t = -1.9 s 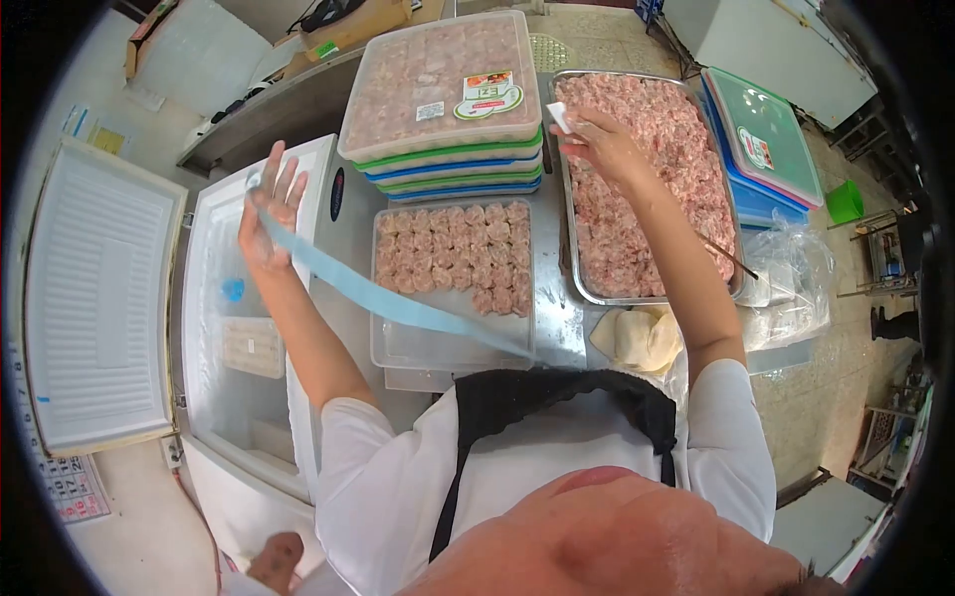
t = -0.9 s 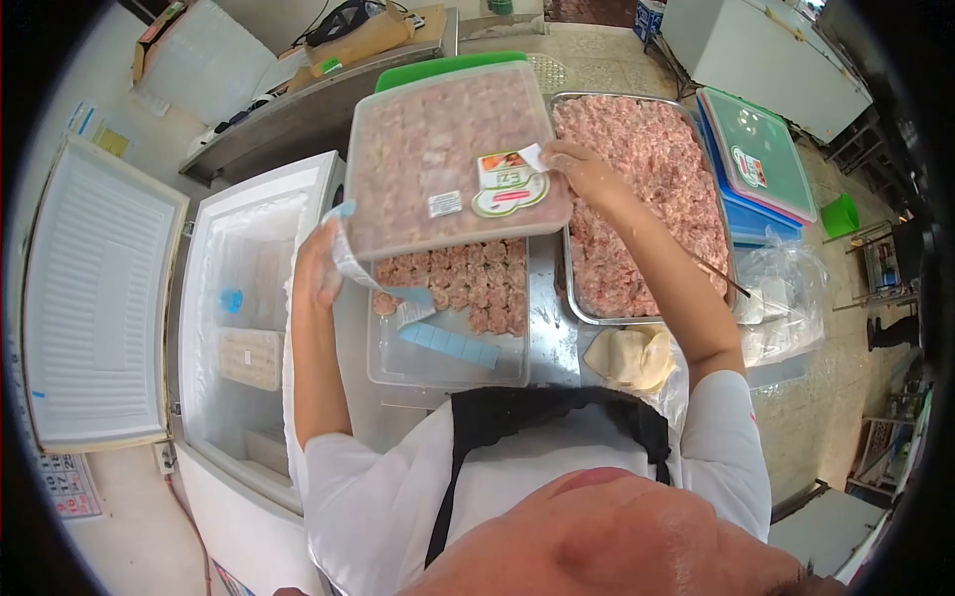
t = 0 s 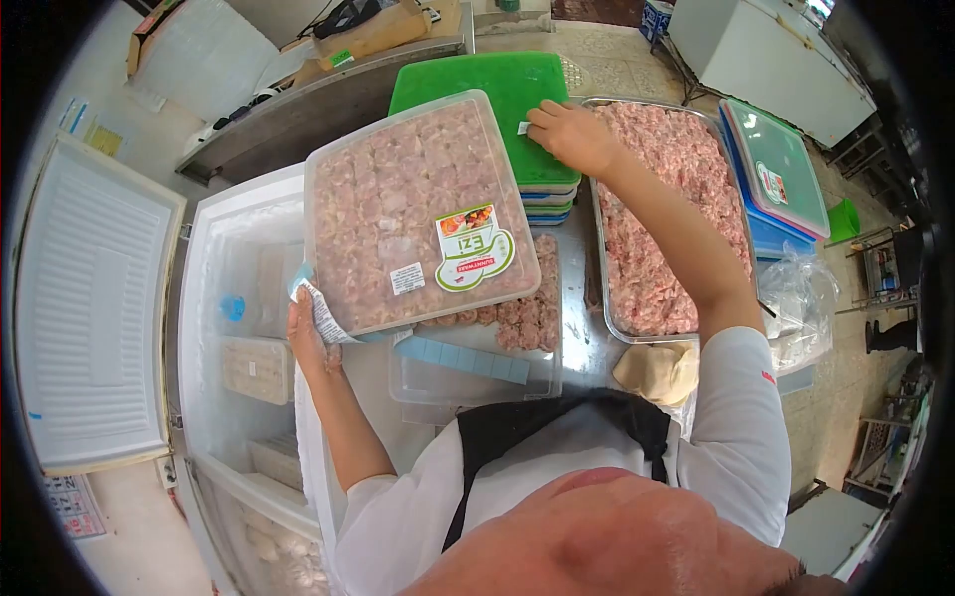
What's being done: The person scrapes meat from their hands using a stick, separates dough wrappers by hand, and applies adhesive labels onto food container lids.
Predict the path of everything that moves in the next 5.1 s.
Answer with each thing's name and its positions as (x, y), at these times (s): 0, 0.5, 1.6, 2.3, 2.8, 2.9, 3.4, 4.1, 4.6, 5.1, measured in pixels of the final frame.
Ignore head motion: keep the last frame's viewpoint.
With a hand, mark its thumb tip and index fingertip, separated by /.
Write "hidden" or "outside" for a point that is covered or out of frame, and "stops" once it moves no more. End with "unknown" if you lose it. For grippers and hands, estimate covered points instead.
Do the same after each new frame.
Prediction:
clear-lidded dumpling container: (416, 210) (421, 213) (820, 199) (811, 179) (793, 178) (796, 184) stops
green-lidded food container: (500, 104) (500, 104) (500, 104) (500, 104) (500, 104) (500, 104) (500, 104) (500, 104) (500, 104) (476, 138)
blue-backed label strip: (395, 340) (399, 339) (727, 302) (769, 241) (755, 243) (763, 245) (766, 258) (795, 431) (390, 424) (281, 382)
white adhesive label: (525, 130) (529, 129) (529, 129) (529, 129) (529, 129) (529, 129) (529, 129) (529, 129) (529, 129) (528, 150)
left hand: (301, 289)/(308, 276) (299, 293)/(306, 282) (745, 154)/(735, 143) (789, 155)/(782, 153) (774, 157)/(768, 160) (780, 166)/(773, 168) (780, 183)/(774, 183) unknown
right hand: (544, 140)/(536, 135) (542, 155)/(549, 134) (860, 257)/(850, 222) (839, 224)/(832, 206) (823, 189)/(810, 187) (824, 192)/(813, 190) (825, 198)/(816, 189) (793, 408)/(765, 337) (583, 179)/(581, 166) (568, 181)/(571, 174)

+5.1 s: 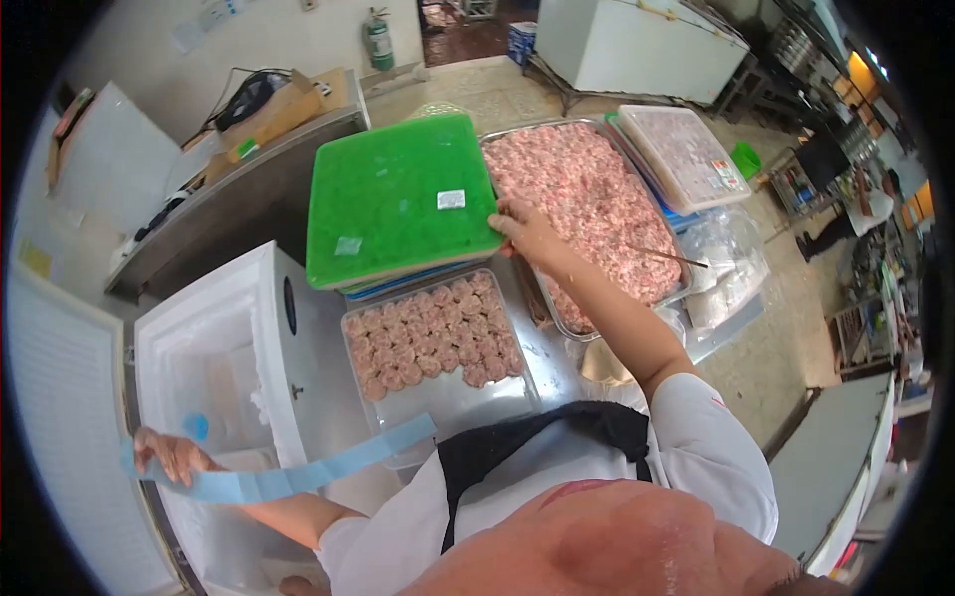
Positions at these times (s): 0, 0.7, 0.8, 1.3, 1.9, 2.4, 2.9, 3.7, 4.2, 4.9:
green-lidded food container: (400, 200) (443, 228) (464, 225) (671, 156) (703, 155) (687, 150) stops
blue-backed label strip: (284, 481) (303, 503) (308, 519) (403, 560) (580, 493) (723, 357) (714, 297) (580, 358) (468, 384) (263, 420)
white adhesive label: (451, 198) (499, 234) (523, 235) (727, 193) (732, 179) (707, 173) stops
white adhesive label: hidden hidden hidden hidden hidden hidden hidden (595, 291) (507, 304) (428, 210)
left hand: (135, 458)/(144, 457) (143, 476)/(157, 476) (144, 487)/(159, 486) (216, 572)/(246, 570) (482, 515)/(532, 499) (727, 272)/(738, 307) (727, 264)/(714, 253) (597, 313)/(597, 305) (463, 378)/(467, 365) (147, 294)/(159, 280)
right hand: (493, 216)/(492, 210) (532, 262)/(515, 241) (556, 265)/(537, 242) (740, 230)/(727, 209) (735, 194)/(720, 192) (732, 202)/(740, 192) (740, 229)/(710, 241) (615, 302)/(618, 283) (521, 295)/(520, 290) (450, 217)/(445, 213)

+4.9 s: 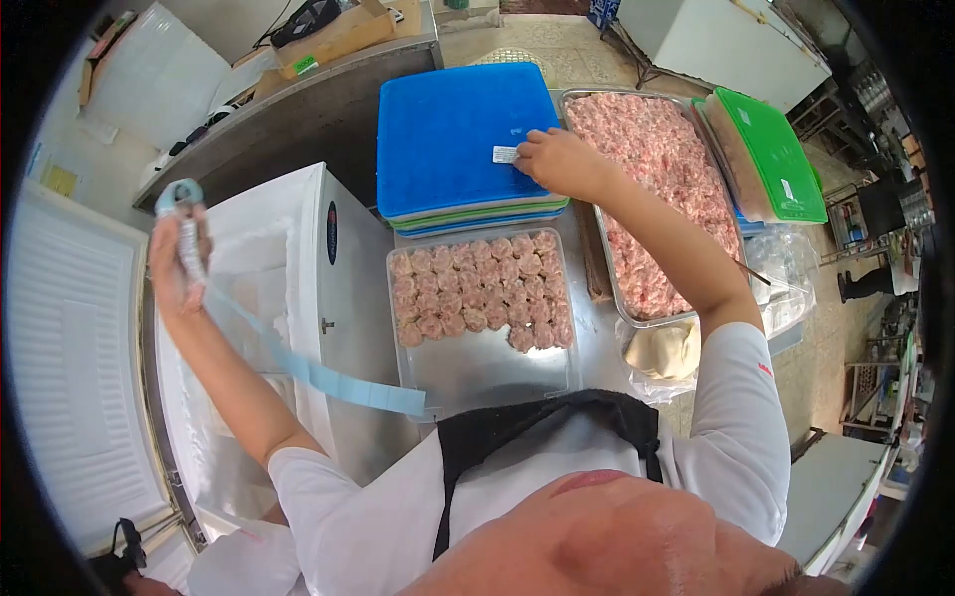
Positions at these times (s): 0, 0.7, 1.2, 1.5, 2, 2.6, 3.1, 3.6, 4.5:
blue-lidded food container: (467, 139) (475, 143) (499, 152) (667, 137) (808, 186) (781, 165) (777, 155) stops
blue-backed label strip: (286, 361) (373, 216) (381, 196) (556, 219) (776, 260) (795, 248) (824, 272) (822, 286) (582, 342)
white adhesive label: (506, 155) (507, 155) (545, 156) (741, 176) (842, 217) (820, 186) stops
left hand: (170, 213)/(186, 198) (367, 156)/(381, 156) (381, 149)/(395, 147) (569, 124)/(569, 126) (794, 155)/(789, 160) (797, 168)/(791, 167) (829, 215)/(822, 215) (844, 253)/(835, 252) (604, 290)/(614, 261)
right hand: (529, 168)/(523, 162) (551, 141)/(554, 153) (587, 145)/(567, 144) (778, 176)/(746, 157) (857, 224)/(841, 214) (824, 179)/(816, 178) (868, 199)/(850, 181) (861, 287)/(857, 249) (656, 291)/(664, 261)

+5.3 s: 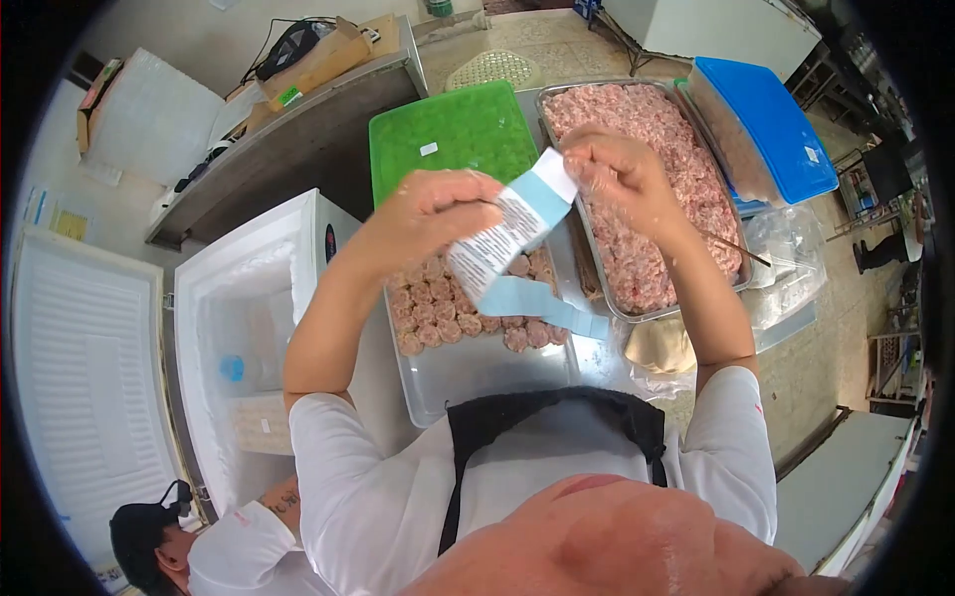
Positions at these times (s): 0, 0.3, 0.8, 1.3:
blue-backed label strip: (485, 268) (326, 203) (250, 224) (328, 238)
white adhesive label: (557, 173) (520, 148) (460, 133) (483, 156)
left hand: (495, 221)/(504, 205) (198, 155)/(210, 144) (208, 179)/(203, 176) (307, 175)/(312, 171)
right hand: (572, 169)/(566, 166) (530, 148)/(532, 142) (473, 135)/(469, 131) (513, 164)/(506, 161)

